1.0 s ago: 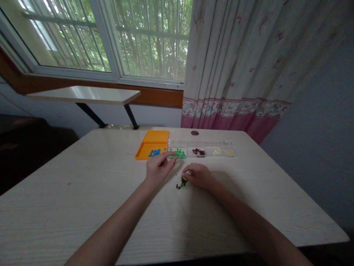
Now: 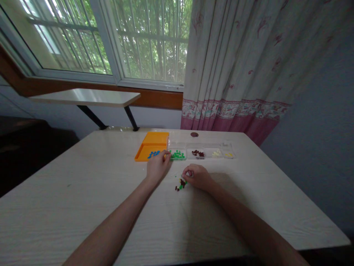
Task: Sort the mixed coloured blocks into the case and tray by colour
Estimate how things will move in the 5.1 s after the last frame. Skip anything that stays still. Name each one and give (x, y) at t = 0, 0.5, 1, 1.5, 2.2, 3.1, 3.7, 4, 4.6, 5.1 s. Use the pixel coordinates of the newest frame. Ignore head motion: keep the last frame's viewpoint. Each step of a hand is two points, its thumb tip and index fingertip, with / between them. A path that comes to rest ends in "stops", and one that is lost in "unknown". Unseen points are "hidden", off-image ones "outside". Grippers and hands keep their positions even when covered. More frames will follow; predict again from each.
green block: (182, 177) (185, 169) (186, 167) (185, 166) (175, 154) hidden hidden hidden hidden hidden
blue block: (186, 179) (186, 179) (186, 179) (186, 179) (186, 179) (186, 179) (185, 169) (184, 164) (174, 157) (158, 149)
left hand: (170, 155)/(169, 154) (182, 171)/(184, 168) (182, 170)/(183, 168) (181, 169)/(182, 167) (174, 159)/(173, 155) (175, 161)/(175, 161) (182, 170)/(183, 169) (179, 166)/(180, 165) (175, 160)/(175, 159) (158, 150)/(157, 150)
right hand: (185, 176)/(184, 176) (186, 168)/(186, 169) (186, 167)/(186, 170) (187, 166)/(186, 168) (187, 165)/(186, 167) (189, 178)/(186, 178) (188, 169)/(187, 168) (189, 167)/(187, 164) (190, 168)/(187, 162) (189, 171)/(186, 170)

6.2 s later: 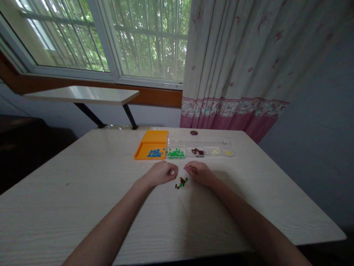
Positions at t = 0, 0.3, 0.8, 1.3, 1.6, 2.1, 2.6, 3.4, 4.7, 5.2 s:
tiny green piece: (175, 174) (183, 164) (184, 165) (197, 157) (195, 160) (186, 153) (186, 153) hidden hidden hidden
yellow block: (180, 178) (180, 178) (180, 178) (180, 178) (180, 178) (180, 178) (180, 178) (185, 164) (203, 154) (203, 155)
left hand: (175, 175)/(176, 176) (182, 163)/(182, 164) (184, 166)/(183, 166) (179, 165)/(179, 165) (178, 168)/(179, 168) (178, 169)/(179, 169) (175, 175)/(179, 176) (185, 164)/(186, 166) (176, 170)/(178, 172) (175, 176)/(177, 179)
right hand: (188, 170)/(185, 170) (187, 168)/(185, 167) (186, 167)/(186, 167) (199, 163)/(198, 165) (198, 167)/(196, 167) (185, 156)/(185, 157) (189, 155)/(186, 155) (187, 168)/(185, 165) (204, 156)/(204, 157) (204, 156)/(204, 158)

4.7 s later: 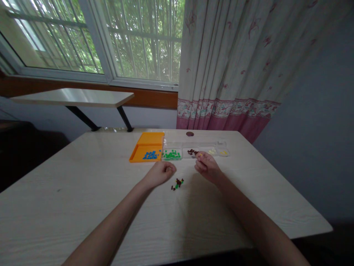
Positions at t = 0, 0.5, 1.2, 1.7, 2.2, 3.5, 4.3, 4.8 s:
yellow block: (198, 155) (199, 156) (228, 151) hidden hidden hidden hidden hidden
yellow block: (175, 183) (175, 183) (175, 183) (176, 181) (182, 168) (194, 155) hidden hidden
left hand: (173, 171)/(175, 174) (171, 178)/(174, 180) (171, 180)/(176, 181) (174, 183)/(177, 182) (180, 169)/(180, 172) (179, 173)/(181, 172) (175, 170)/(175, 170) (175, 170)/(176, 171)
right hand: (200, 157)/(199, 158) (199, 157)/(199, 159) (230, 149)/(229, 149) (209, 154)/(207, 152) (186, 171)/(182, 169) (195, 154)/(195, 156) (191, 155)/(192, 163) (216, 203)/(216, 199)

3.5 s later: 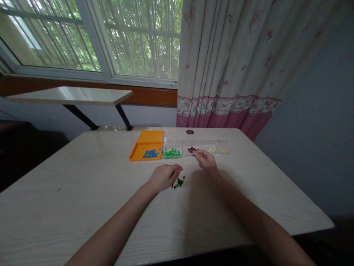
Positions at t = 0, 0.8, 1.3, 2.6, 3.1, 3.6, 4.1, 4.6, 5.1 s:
yellow block: hidden hidden hidden (183, 168) (183, 168) (200, 154) (215, 148) (227, 148) hidden
right hand: (196, 152)/(196, 154) (192, 154)/(192, 162) (217, 201)/(217, 197) (183, 172)/(181, 169) (185, 170)/(183, 170) (202, 152)/(203, 156) (215, 148)/(215, 148) (230, 148)/(228, 147) (187, 178)/(182, 176)

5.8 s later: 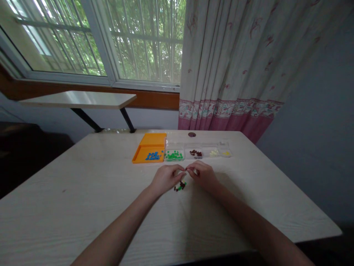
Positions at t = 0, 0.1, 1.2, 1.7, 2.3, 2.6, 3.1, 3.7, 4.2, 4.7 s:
dark brown block: (186, 169) (186, 169) (184, 172) (195, 161) (200, 153) hidden hidden hidden hidden hidden
green block: hidden hidden (185, 184) (185, 184) (185, 184) (185, 184) (185, 184) (185, 172) (185, 173) (173, 157)
left hand: (185, 174)/(183, 172) (185, 173)/(183, 172) (182, 173)/(183, 173) (180, 172)/(181, 172) (179, 172)/(181, 172) (177, 171)/(179, 171) (177, 172)/(179, 172) (182, 174)/(184, 173) (183, 174)/(184, 174) (172, 160)/(171, 158)
right hand: (189, 171)/(187, 170) (189, 171)/(186, 170) (187, 175)/(184, 172) (198, 163)/(196, 161) (202, 154)/(201, 152) (202, 156)/(200, 153) (189, 186)/(184, 184) (188, 173)/(187, 171) (187, 175)/(186, 172) (191, 170)/(187, 169)

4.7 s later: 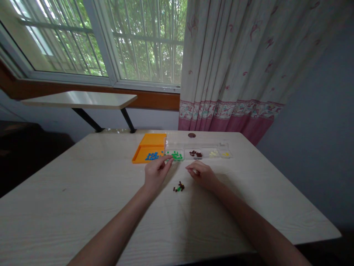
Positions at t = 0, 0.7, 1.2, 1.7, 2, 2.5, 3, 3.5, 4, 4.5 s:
dark brown block: (180, 183) (180, 183) (183, 179) (185, 172) (186, 170) (186, 167) (198, 158) (200, 154) hidden hidden
dark brown block: hidden hidden hidden hidden hidden (183, 186) (183, 186) (183, 186) (183, 186) (183, 178)
left hand: (171, 161)/(171, 158) (167, 157)/(165, 157) (176, 166)/(177, 165) (184, 173)/(185, 172) (183, 172)/(184, 171) (184, 171)/(183, 168) (179, 173)/(182, 174) (176, 173)/(178, 175) (174, 174)/(176, 175) (178, 176)/(180, 176)
right hand: (191, 171)/(187, 170) (186, 181)/(181, 180) (186, 180)/(183, 180) (187, 171)/(187, 172) (188, 170)/(187, 171) (191, 169)/(189, 169) (201, 160)/(198, 160) (202, 154)/(202, 153) (184, 194)/(183, 186) (187, 178)/(185, 179)

